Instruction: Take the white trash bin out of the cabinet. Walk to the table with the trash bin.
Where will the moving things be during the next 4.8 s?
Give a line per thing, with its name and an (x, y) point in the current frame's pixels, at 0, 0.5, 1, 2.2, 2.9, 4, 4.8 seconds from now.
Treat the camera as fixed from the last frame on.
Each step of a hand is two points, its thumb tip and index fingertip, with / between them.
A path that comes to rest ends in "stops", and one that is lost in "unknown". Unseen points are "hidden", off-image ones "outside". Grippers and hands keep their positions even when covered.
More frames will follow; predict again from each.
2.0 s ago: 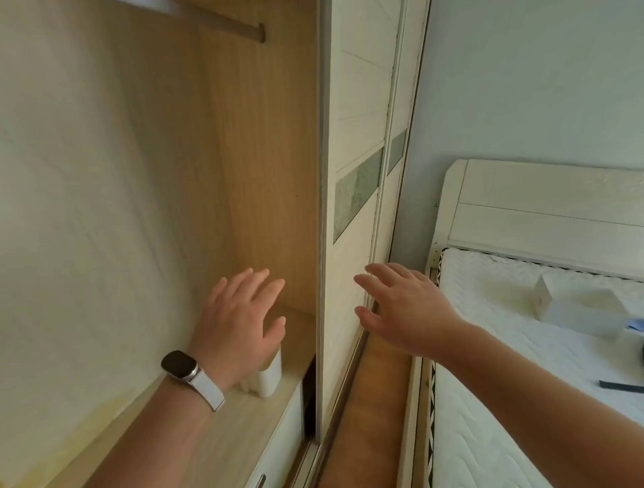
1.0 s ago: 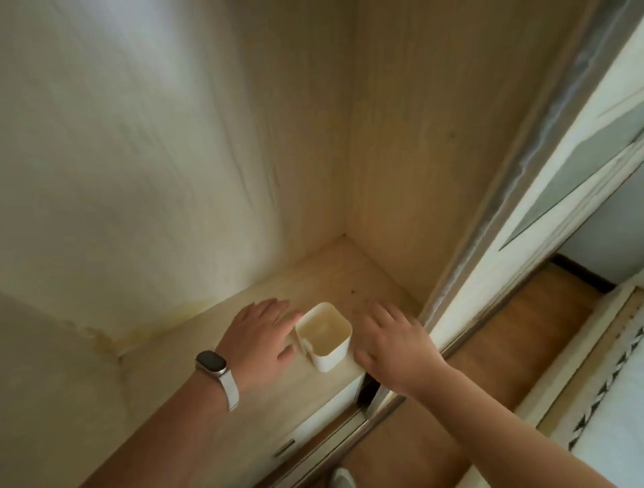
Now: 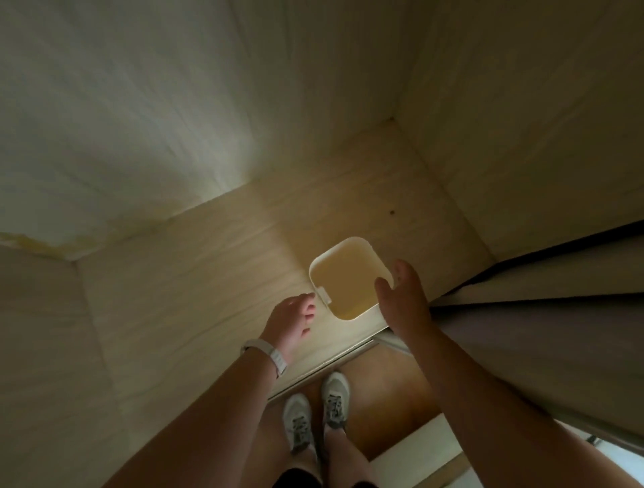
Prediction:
white square trash bin: (349, 279) (348, 280) (323, 276) (172, 333) outside hidden hidden
left hand: (312, 299)/(316, 302) (325, 294)/(324, 298) (278, 306)/(275, 293) outside outside unknown
right hand: (377, 282)/(388, 267) (368, 289)/(381, 268) (345, 306)/(356, 275) outside/(172, 376) outside unknown

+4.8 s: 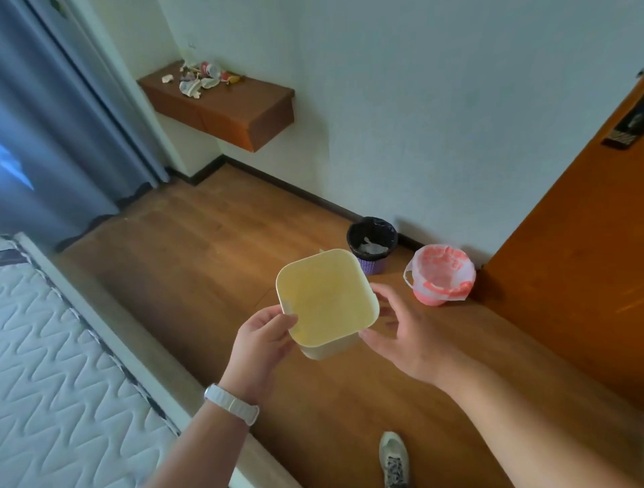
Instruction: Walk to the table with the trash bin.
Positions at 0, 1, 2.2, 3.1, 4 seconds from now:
white square trash bin: (327, 302) (233, 173) (172, 75) (172, 45) (137, 54)
left hand: (293, 319)/(301, 312) (211, 194)/(217, 187) (156, 90)/(161, 88) (159, 55)/(163, 55) (127, 62)/(129, 62)
right hand: (358, 331)/(362, 286) (252, 185)/(257, 158) (188, 72)/(191, 62) (183, 46)/(186, 35) (148, 53)/(150, 45)

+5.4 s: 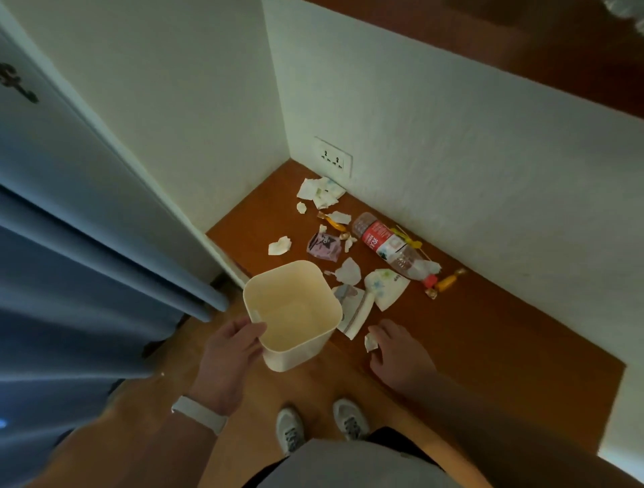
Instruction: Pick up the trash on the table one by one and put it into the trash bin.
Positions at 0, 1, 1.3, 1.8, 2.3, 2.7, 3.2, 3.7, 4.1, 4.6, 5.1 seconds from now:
white square trash bin: (293, 313) (309, 315) (309, 315) (307, 315) (300, 322) (300, 315) (301, 315) (297, 315) (284, 325) (266, 353) (259, 359)
small white paper wad: (370, 343) (372, 321) (346, 306) hidden hidden hidden hidden hidden hidden hidden hidden
flattened paper cup with green and blue print: (385, 287) (385, 287) (385, 287) (385, 287) (376, 288) (375, 288) (384, 277) (313, 296) (283, 335) (266, 364) (258, 369)
flattened paper cup with gray print: (352, 309) (352, 309) (352, 309) (352, 309) (352, 309) (352, 309) (352, 309) (352, 309) (352, 309) (333, 311) (332, 312)
left hand: (261, 325)/(265, 322) (280, 331)/(281, 327) (284, 332)/(286, 329) (279, 331)/(281, 327) (271, 340)/(278, 338) (272, 334)/(277, 330) (272, 331)/(278, 327) (270, 332)/(274, 330) (259, 344)/(261, 341) (241, 379)/(245, 375) (234, 386)/(236, 383)
right hand: (371, 350)/(369, 322) (379, 322)/(368, 311) (355, 307)/(343, 295) (371, 290)/(362, 267) (383, 309)/(373, 278) (395, 298)/(384, 285) (400, 280)/(401, 274) (338, 299)/(336, 296) (325, 317)/(322, 312) (334, 322)/(330, 288) (330, 322)/(324, 280)

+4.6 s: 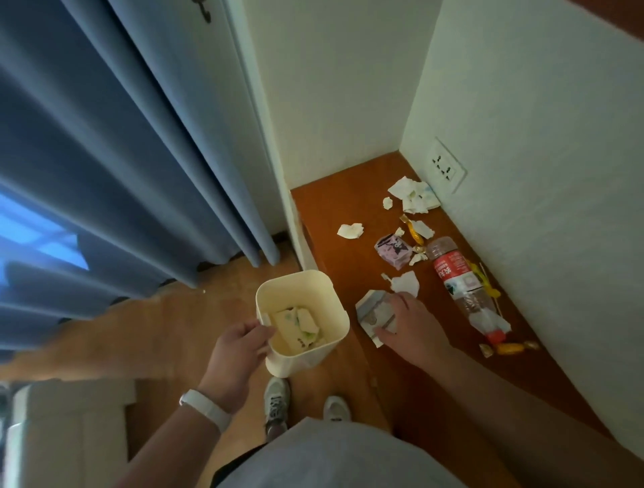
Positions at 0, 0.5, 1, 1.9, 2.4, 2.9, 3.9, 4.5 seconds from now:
white square trash bin: (301, 320) (293, 322) (306, 311) (325, 247) (328, 233) (379, 240) (432, 283) (428, 284)
flattened paper cup with green and blue print: (296, 329) (288, 330) (316, 321) (289, 209) (274, 169) (382, 179) (516, 261) (505, 265)
flattened paper cup with gray print: (375, 314) (374, 314) (380, 300) (342, 225) (311, 243) (365, 248) (418, 292) (415, 292)
orange wrapped candy: (509, 348) (509, 348) (509, 348) (509, 348) (509, 348) (509, 348) (522, 338) (503, 348)
left hand: (270, 330)/(275, 329) (263, 333)/(265, 332) (274, 317)/(277, 317) (299, 250)/(301, 248) (300, 233)/(303, 229) (349, 231)/(353, 228) (399, 269)/(404, 266) (398, 271)/(400, 268)
right hand: (373, 325)/(384, 291) (369, 322)/(381, 280) (377, 308)/(378, 286) (339, 224)/(343, 211) (357, 237)/(364, 227) (446, 320)/(463, 309) (511, 355)/(507, 328) (507, 358)/(508, 346)

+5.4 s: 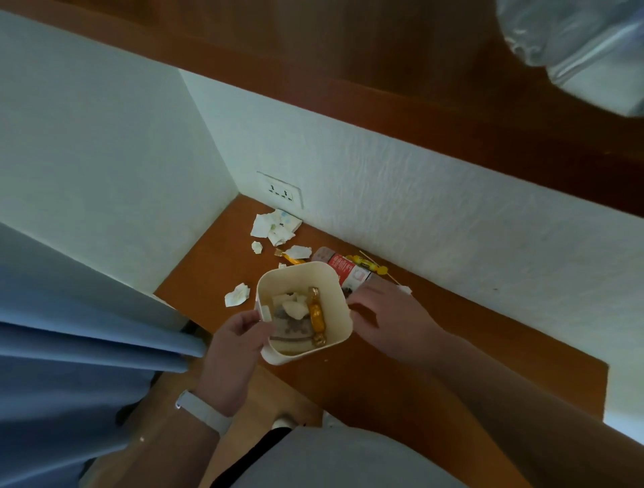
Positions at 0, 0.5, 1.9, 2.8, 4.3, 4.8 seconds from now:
white square trash bin: (304, 312) (294, 317) (313, 325) (310, 313) (265, 303) (211, 305)
flattened paper cup with gray print: (291, 331) (282, 336) (300, 346) (296, 333) (253, 323) (198, 326)
orange wrapped candy: (317, 317) (307, 321) (329, 339) (319, 321) (278, 312) (218, 312)
thin white tissue piece: (404, 290) (393, 296) (321, 317) (329, 319) (291, 309) (235, 308)
thin wooden stick: (380, 269) (380, 269) (380, 269) (381, 268) (302, 321) (258, 319)
left hand: (272, 324)/(273, 316) (259, 332)/(261, 323) (282, 334)/(283, 326) (278, 327)/(277, 319) (232, 313)/(236, 306) (179, 322)/(182, 313)
right hand: (350, 310)/(345, 299) (411, 308)/(402, 286) (340, 318)/(333, 311) (391, 285)/(398, 284) (307, 320)/(302, 320) (255, 317)/(255, 307)

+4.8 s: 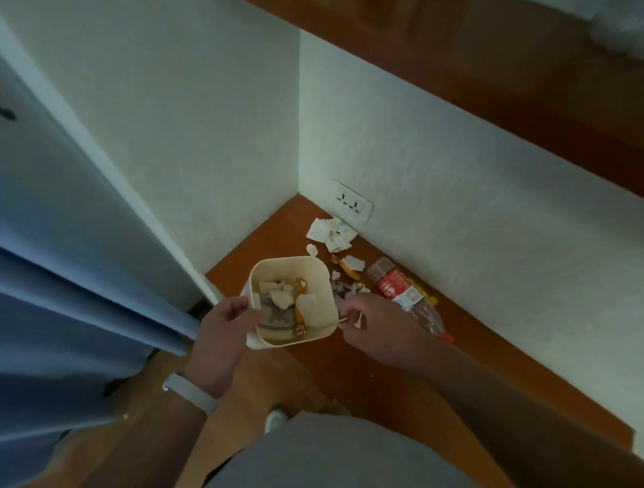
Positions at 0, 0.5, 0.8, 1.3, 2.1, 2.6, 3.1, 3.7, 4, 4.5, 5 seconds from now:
white square trash bin: (292, 302) (279, 296) (277, 290) (284, 294) (275, 298) (274, 289) (279, 285) (276, 295) (273, 298) (268, 294) (267, 288)
flattened paper cup with gray print: (277, 320) (265, 314) (264, 306) (270, 313) (255, 316) (254, 305) (259, 301) (256, 310) (252, 314) (247, 311) (247, 305)
orange wrapped candy: (300, 310) (286, 304) (286, 297) (291, 301) (282, 285) (280, 275) (286, 272) (284, 282) (279, 286) (273, 283) (273, 278)
thin white tissue piece: (311, 309) (297, 301) (295, 295) (301, 299) (292, 301) (289, 291) (294, 288) (293, 300) (288, 303) (282, 296) (281, 290)
thin wooden stick: (332, 324) (313, 313) (311, 304) (315, 312) (308, 302) (302, 288) (308, 284) (304, 293) (301, 298) (292, 290) (293, 286)
torn white paper piece: (359, 321) (360, 324) (359, 331) (345, 290) (275, 319) (274, 308) (280, 305) (276, 319) (272, 321) (267, 314) (266, 309)
small twisted paper scrap: hidden (362, 295) (362, 295) (362, 295) (362, 295) (360, 290) (367, 318) (316, 305) (306, 318) hidden hidden
purple snack wrapper: (344, 289) (344, 289) (344, 289) (344, 289) (344, 289) (344, 289) (344, 289) (344, 289) (344, 289) (331, 296) (340, 281)
left hand: (261, 312)/(261, 303) (247, 308)/(248, 300) (246, 302)/(247, 294) (253, 304)/(253, 297) (246, 310)/(245, 302) (243, 302)/(242, 295) (247, 299)/(249, 290) (250, 305)/(248, 297) (245, 310)/(244, 302) (237, 309)/(238, 302) (238, 303)/(237, 295)
right hand: (342, 323)/(340, 312) (357, 334)/(365, 308) (361, 327)/(359, 325) (347, 288)/(343, 280) (335, 294)/(335, 288) (354, 304)/(355, 292) (365, 321)/(360, 313) (302, 304)/(300, 295) (299, 320)/(296, 310) (335, 311)/(335, 282) (340, 297)/(341, 292)

